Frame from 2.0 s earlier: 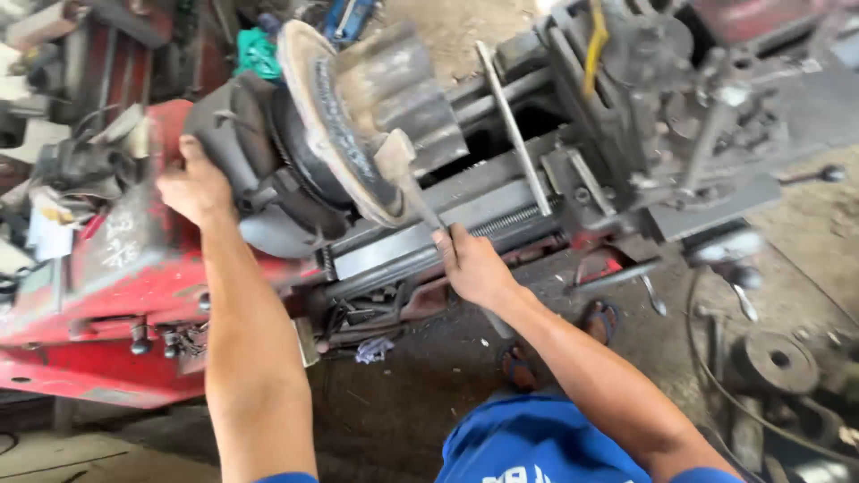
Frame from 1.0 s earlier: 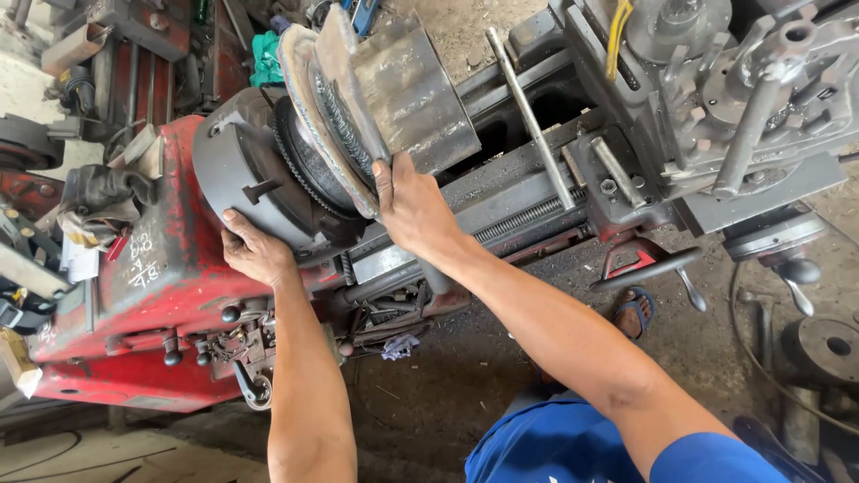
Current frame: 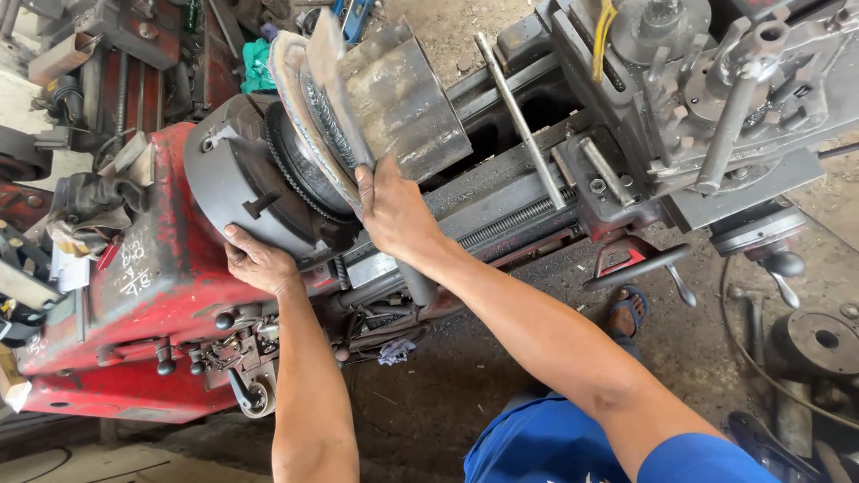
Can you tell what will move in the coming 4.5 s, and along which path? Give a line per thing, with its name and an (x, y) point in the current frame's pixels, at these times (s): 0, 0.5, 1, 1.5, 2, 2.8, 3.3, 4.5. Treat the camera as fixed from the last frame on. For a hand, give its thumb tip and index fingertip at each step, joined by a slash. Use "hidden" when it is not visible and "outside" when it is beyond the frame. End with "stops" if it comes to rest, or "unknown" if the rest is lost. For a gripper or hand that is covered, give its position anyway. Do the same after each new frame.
metal chipping hammer: (349, 125) (349, 136) (350, 137) (356, 144) (353, 144) (380, 173) (381, 172) (437, 244)
left hand: (229, 227)/(251, 230) (231, 230)/(252, 232) (232, 230)/(252, 232) (229, 230)/(252, 231) (230, 228)/(256, 231) (229, 230)/(255, 235) (232, 233)/(255, 233) (186, 143)/(201, 175)
right hand: (360, 175)/(365, 198) (360, 169)/(366, 196) (362, 173)/(370, 196) (360, 193)/(374, 214) (361, 186)/(376, 208) (384, 208)/(387, 228) (386, 213)/(399, 229) (449, 275)/(464, 289)

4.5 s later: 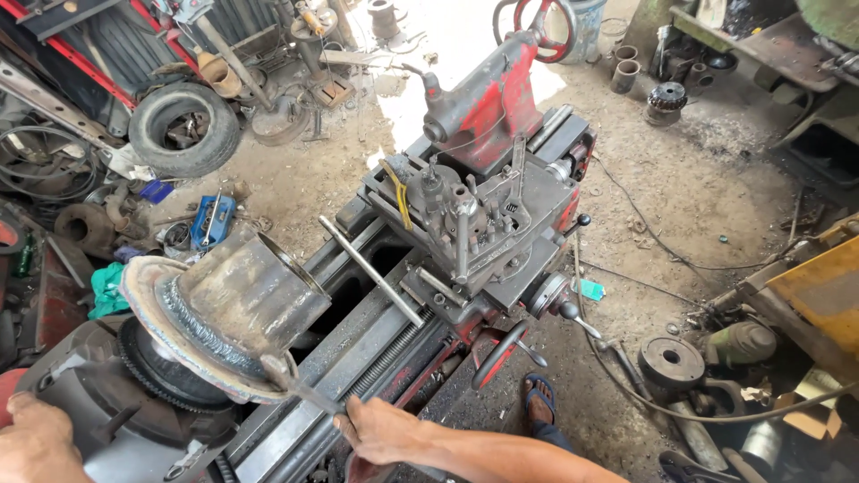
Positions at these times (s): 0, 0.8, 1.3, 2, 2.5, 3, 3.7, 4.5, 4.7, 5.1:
metal chipping hammer: (315, 396) (309, 378) (226, 334) (231, 315) (206, 313) (218, 325) (214, 332) (211, 341) (214, 338) (219, 338)
round gray lathe chuck: (121, 409) (133, 401) (95, 404) (103, 390) (97, 402) (103, 411) (107, 418) (104, 422) (108, 417) (117, 424)
left hand: (10, 395)/(30, 427) (57, 425)/(58, 428) (45, 448)/(80, 456) (75, 476)/(90, 470) outside/(100, 482) outside outside outside outside outside
right hand: (334, 422)/(353, 431) (341, 422)/(346, 413) (247, 356)/(257, 377) (240, 342)/(249, 367) (210, 340)/(225, 358) (229, 356)/(239, 378) (228, 369)/(237, 369) (222, 374)/(241, 392) (223, 378)/(242, 395) (217, 365)/(239, 388)

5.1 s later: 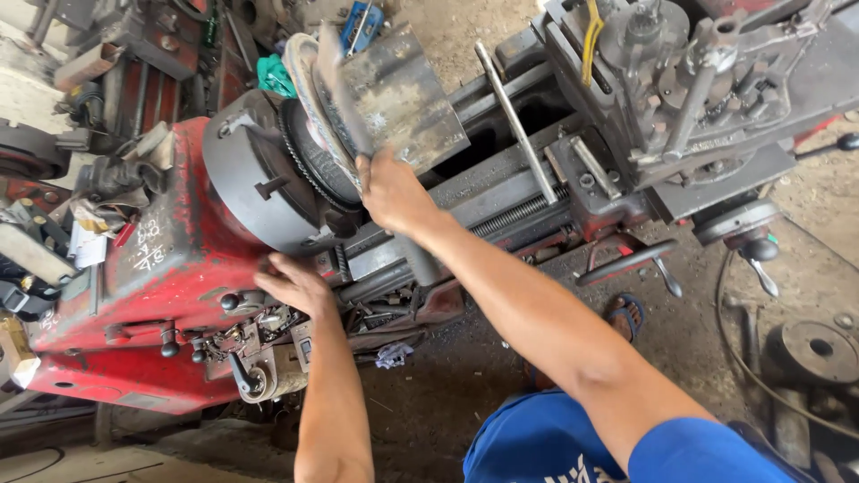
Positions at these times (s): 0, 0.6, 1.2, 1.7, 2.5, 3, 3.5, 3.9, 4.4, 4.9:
metal chipping hammer: (356, 129) (345, 121) (356, 115) (368, 147) (402, 192) (530, 304) (483, 282) (445, 238) (391, 151) (369, 152)
round gray lathe chuck: (266, 177) (258, 170) (259, 166) (250, 171) (256, 179) (241, 191) (258, 173) (248, 178) (241, 160) (250, 157)
welded metal drum with flange: (376, 110) (367, 105) (370, 102) (363, 109) (360, 118) (351, 126) (362, 112) (354, 128) (359, 104) (363, 103)
left hand: (271, 251)/(260, 255) (206, 170)/(226, 190) (223, 197)/(227, 199) (242, 215)/(246, 214) (272, 239)/(270, 233) (210, 194)/(207, 194) (203, 142)/(219, 174) (213, 171)/(222, 205) (235, 200)/(241, 210) (248, 220)/(252, 223)
right hand: (350, 155)/(364, 185) (345, 139)/(355, 163) (351, 146)/(358, 175) (370, 189)/(383, 211) (410, 220)/(423, 238) (538, 331)/(557, 340) (504, 316)/(507, 318) (470, 270)/(477, 284) (401, 177)/(398, 202) (379, 186)/(381, 208)

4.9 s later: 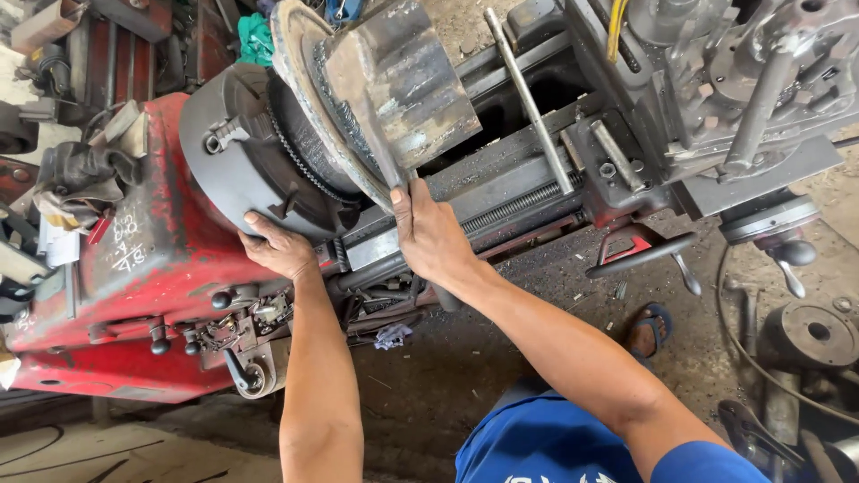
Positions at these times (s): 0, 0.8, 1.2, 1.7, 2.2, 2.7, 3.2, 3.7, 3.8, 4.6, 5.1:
metal chipping hammer: (384, 154) (371, 141) (371, 116) (380, 122) (367, 117) (370, 136) (365, 145) (374, 154) (374, 144) (399, 171) (397, 169)
left hand: (246, 219)/(251, 221) (247, 223)/(249, 222) (249, 228)/(253, 227) (251, 224)/(256, 223) (252, 225)/(260, 224) (255, 231)/(258, 228) (260, 222)/(253, 221) (260, 217)/(252, 214) (262, 219)/(254, 217) (197, 142)/(208, 175) (198, 147)/(209, 179)
right hand: (396, 195)/(396, 215) (378, 175)/(385, 198) (382, 151)/(383, 180) (390, 162)/(390, 190) (379, 165)/(382, 184) (370, 176)/(380, 196) (371, 177)/(381, 197) (373, 190)/(384, 208) (368, 188)/(384, 203) (409, 215)/(415, 238) (408, 200)/(418, 224)

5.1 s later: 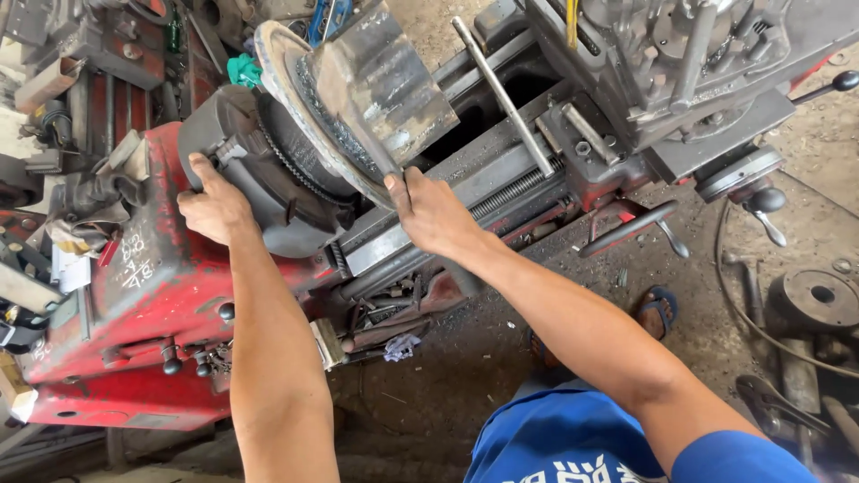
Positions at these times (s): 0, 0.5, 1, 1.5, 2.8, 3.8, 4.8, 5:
metal chipping hammer: (376, 152) (410, 183) (434, 193) (431, 204) (365, 152) (352, 130) (354, 137) (356, 137)
left hand: (190, 156)/(203, 188) (203, 176)/(212, 203) (220, 206)/(221, 217) (227, 222)/(216, 229) (279, 248)/(257, 251) (208, 188)/(219, 204) (260, 237)/(248, 241) (262, 240)/(251, 244)
right hand: (389, 178)/(402, 204) (426, 213)/(444, 234) (443, 226)/(455, 247) (438, 229)/(455, 250) (381, 170)/(384, 197) (368, 145)/(372, 175) (358, 158)/(365, 190) (362, 162)/(367, 195)

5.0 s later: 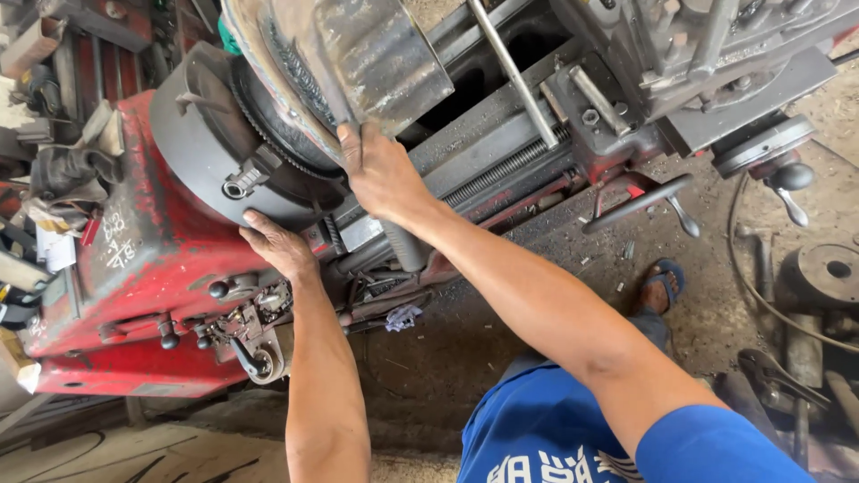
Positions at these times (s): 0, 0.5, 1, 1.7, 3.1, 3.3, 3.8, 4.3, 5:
metal chipping hammer: (338, 105) (334, 112) (333, 97) (331, 95) (346, 111) (351, 121) (355, 120) (359, 129) (344, 91)
left hand: (254, 213)/(243, 217) (256, 214)/(249, 213) (256, 215)/(249, 215) (257, 218)/(248, 217) (256, 217)/(246, 218) (253, 217)/(242, 219) (253, 218)/(242, 220) (224, 204)/(208, 208) (196, 157)/(202, 176)
right hand: (344, 134)/(353, 169) (347, 140)/(356, 170) (344, 126)/(350, 163) (333, 126)/(347, 160) (351, 149)/(366, 181) (358, 154)/(369, 184) (365, 146)/(373, 180) (368, 154)/(380, 185) (355, 120)/(359, 153)

